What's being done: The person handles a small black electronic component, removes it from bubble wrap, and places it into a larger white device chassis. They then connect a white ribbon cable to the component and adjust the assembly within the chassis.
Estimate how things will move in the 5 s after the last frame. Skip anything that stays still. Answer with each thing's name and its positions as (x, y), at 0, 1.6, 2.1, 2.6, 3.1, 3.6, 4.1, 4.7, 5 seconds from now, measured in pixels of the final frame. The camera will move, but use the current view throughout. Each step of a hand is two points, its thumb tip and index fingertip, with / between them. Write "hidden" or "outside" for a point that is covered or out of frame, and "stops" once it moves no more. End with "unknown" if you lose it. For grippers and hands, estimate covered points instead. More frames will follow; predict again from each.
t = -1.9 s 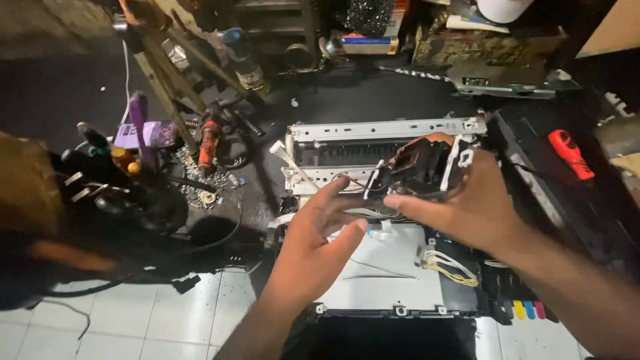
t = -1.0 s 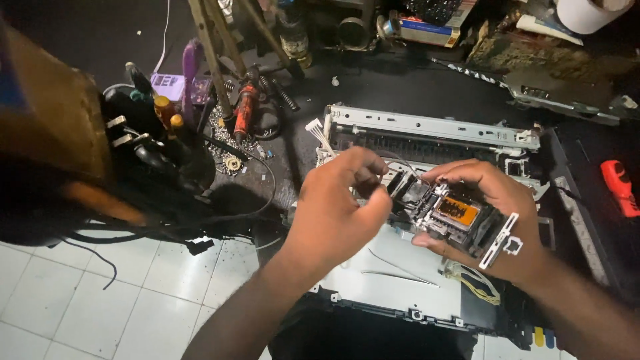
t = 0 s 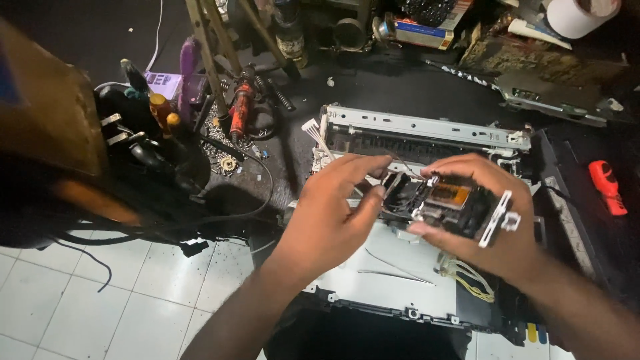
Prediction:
black printhead carriage: (447, 202) (446, 70) (439, 70) (451, 73) (482, 78) (486, 107) (500, 115) (492, 104) (501, 121)
thin black drive belt: (402, 163) (457, 149) (501, 139) (582, 121) (526, 141) (470, 207) (478, 208) (485, 205) (493, 210)
left hand: (376, 190)/(386, 156) (432, 106)/(417, 114) (419, 125)/(410, 123) (422, 138)/(393, 145) (439, 143)/(409, 147) (463, 160)/(442, 163) (458, 182)/(434, 160) (456, 147)/(453, 147) (455, 168)/(443, 151)
right hand: (407, 231)/(429, 176) (460, 119)/(460, 108) unknown

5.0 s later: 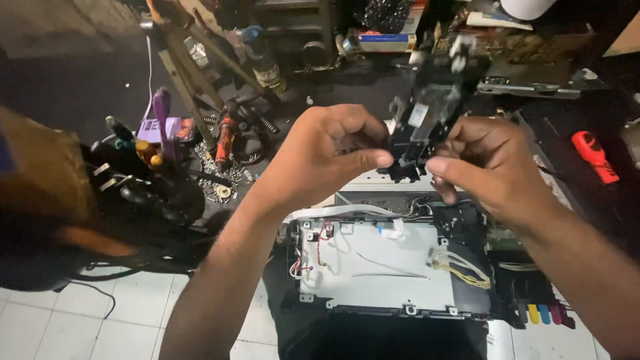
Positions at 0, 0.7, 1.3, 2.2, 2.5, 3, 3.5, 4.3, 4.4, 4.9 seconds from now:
black printhead carriage: (432, 112) (444, 122) (460, 102) (515, 78) (569, 84) (506, 90) (436, 119) (361, 177) (361, 181) (379, 169)
thin black drive belt: (444, 194) (463, 202) (494, 212) (558, 199) (587, 207) (466, 179) (387, 161) (414, 260) (414, 261) (422, 259)
left hand: (395, 161)/(386, 147) (404, 174)/(392, 151) (420, 140)/(410, 142) (450, 110)/(436, 130) (516, 116)/(496, 129) (417, 151)/(423, 109) (352, 163)/(374, 152) (358, 218)/(335, 198) (358, 219)/(338, 219) (373, 204)/(358, 201)
right hand: (427, 163)/(433, 168) (429, 167)/(457, 179) (451, 149)/(474, 164) (511, 133)/(523, 133) (572, 119)/(580, 123) (491, 141)/(502, 153) (442, 160)/(468, 176) (381, 210)/(411, 216) (383, 213)/(407, 221) (396, 206)/(407, 213)

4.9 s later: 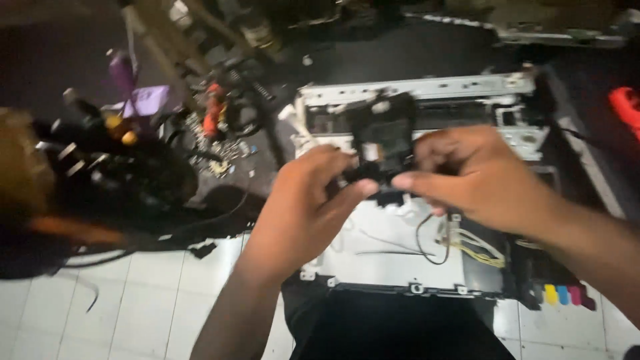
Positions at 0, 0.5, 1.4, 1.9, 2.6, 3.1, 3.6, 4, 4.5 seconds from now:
black printhead carriage: (382, 142) (379, 102) (337, 109) (335, 102) (349, 103) (333, 98) (431, 84) (481, 80) (511, 68)
thin black drive belt: (430, 245) (412, 183) (457, 149) (476, 134) (490, 139) hidden hidden hidden hidden
left hand: (375, 185)/(358, 181) (363, 146)/(364, 147) (331, 150)/(299, 170) (327, 143)/(295, 166) (338, 145)/(318, 160) (323, 141)/(293, 167) (397, 148)/(370, 154) (430, 157)/(395, 145) (372, 137)/(358, 144)
right hand: (402, 185)/(415, 192) (431, 167)/(426, 162) (616, 146)/(591, 144) (633, 145)/(623, 153) outside unknown

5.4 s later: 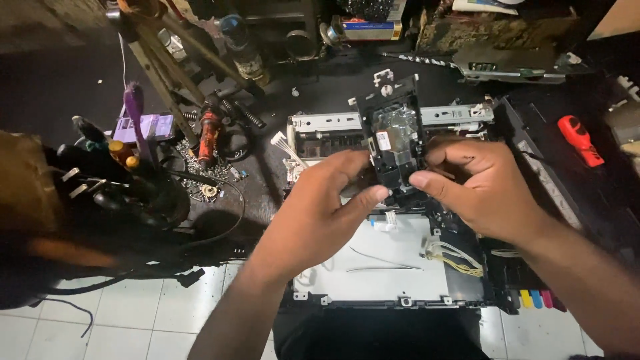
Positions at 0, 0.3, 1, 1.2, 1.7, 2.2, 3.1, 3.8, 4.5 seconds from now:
black printhead carriage: (395, 140) (397, 140) (399, 118) (371, 97) (374, 129) (419, 222) (339, 100) (387, 103) (355, 94)
thin black drive belt: hidden hidden hidden (398, 151) (383, 185) (377, 185) (361, 140) (341, 156) (341, 125)
left hand: (389, 186)/(385, 178) (392, 187)/(354, 206) (372, 158)/(368, 159) (347, 142)/(345, 147) (332, 149)/(317, 166) (372, 222)/(365, 210) (319, 137)/(326, 147) (355, 152)/(353, 152) (333, 128)/(336, 132)
right hand: (414, 173)/(433, 188) (413, 173)/(434, 187) (410, 166)/(414, 161) (430, 161)/(422, 151) (441, 226)/(426, 216) (385, 153)/(386, 154) (414, 148)/(408, 150) (359, 144)/(381, 155) (377, 207)/(365, 138)

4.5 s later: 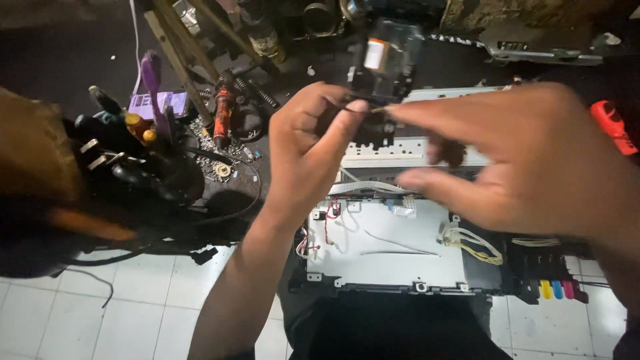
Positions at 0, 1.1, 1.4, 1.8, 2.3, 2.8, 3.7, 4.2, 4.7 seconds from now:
black printhead carriage: (385, 65) (408, 112) (411, 95) (394, 82) (401, 85) (399, 96) (334, 83) (365, 71) (427, 86)
thin black drive belt: (368, 100) hidden hidden (404, 111) (407, 122) (413, 126) (357, 122) (395, 118) (426, 122)
left hand: (360, 102)/(362, 108) (374, 124)/(373, 141) (387, 115)/(394, 122) (388, 119)/(389, 118) (379, 115)/(386, 122) (382, 130)/(389, 135) (315, 118)/(323, 136) (338, 108)/(328, 138) (399, 120)/(390, 153)
right hand: (404, 187)/(395, 114) (485, 159)/(497, 87) (425, 186)/(435, 165) (381, 178)/(385, 180) (430, 134)/(436, 132) (450, 125)/(447, 145) (482, 76)/(464, 70) (437, 156)/(436, 118) (424, 131)/(437, 135)

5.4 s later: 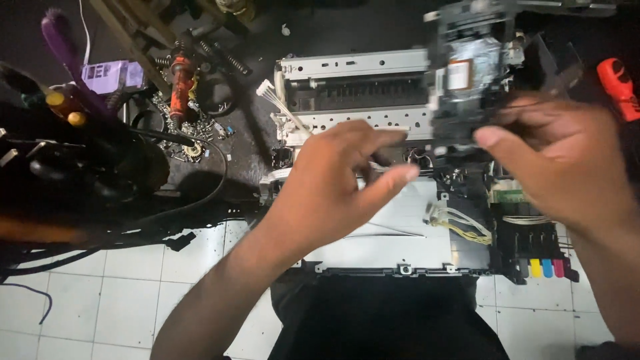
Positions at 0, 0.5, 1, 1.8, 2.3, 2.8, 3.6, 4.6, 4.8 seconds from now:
black printhead carriage: (470, 78) (527, 96) (623, 75) (602, 113) (609, 169) outside (608, 144) (403, 217) (407, 228)
thin black drive belt: (545, 92) (628, 124) outside hidden hidden hidden hidden (454, 202) hidden
black bubble wrap: hidden hidden hidden outside outside outside (374, 342) (362, 268) (359, 257)
pair of thin gray strips: (388, 231) (407, 229) hidden hidden hidden hidden (461, 206) hidden hidden
left hand: (417, 175)/(407, 135) (361, 228)/(375, 238) (478, 208)/(474, 212) outside outside unknown
right hand: (480, 133)/(470, 123) (537, 140)/(568, 171) (626, 121)/(620, 110) (612, 172)/(603, 173) (619, 211)/(615, 213) (622, 184)/(619, 177) (595, 190)/(606, 172) (432, 239)/(439, 241) (439, 245)/(435, 240)

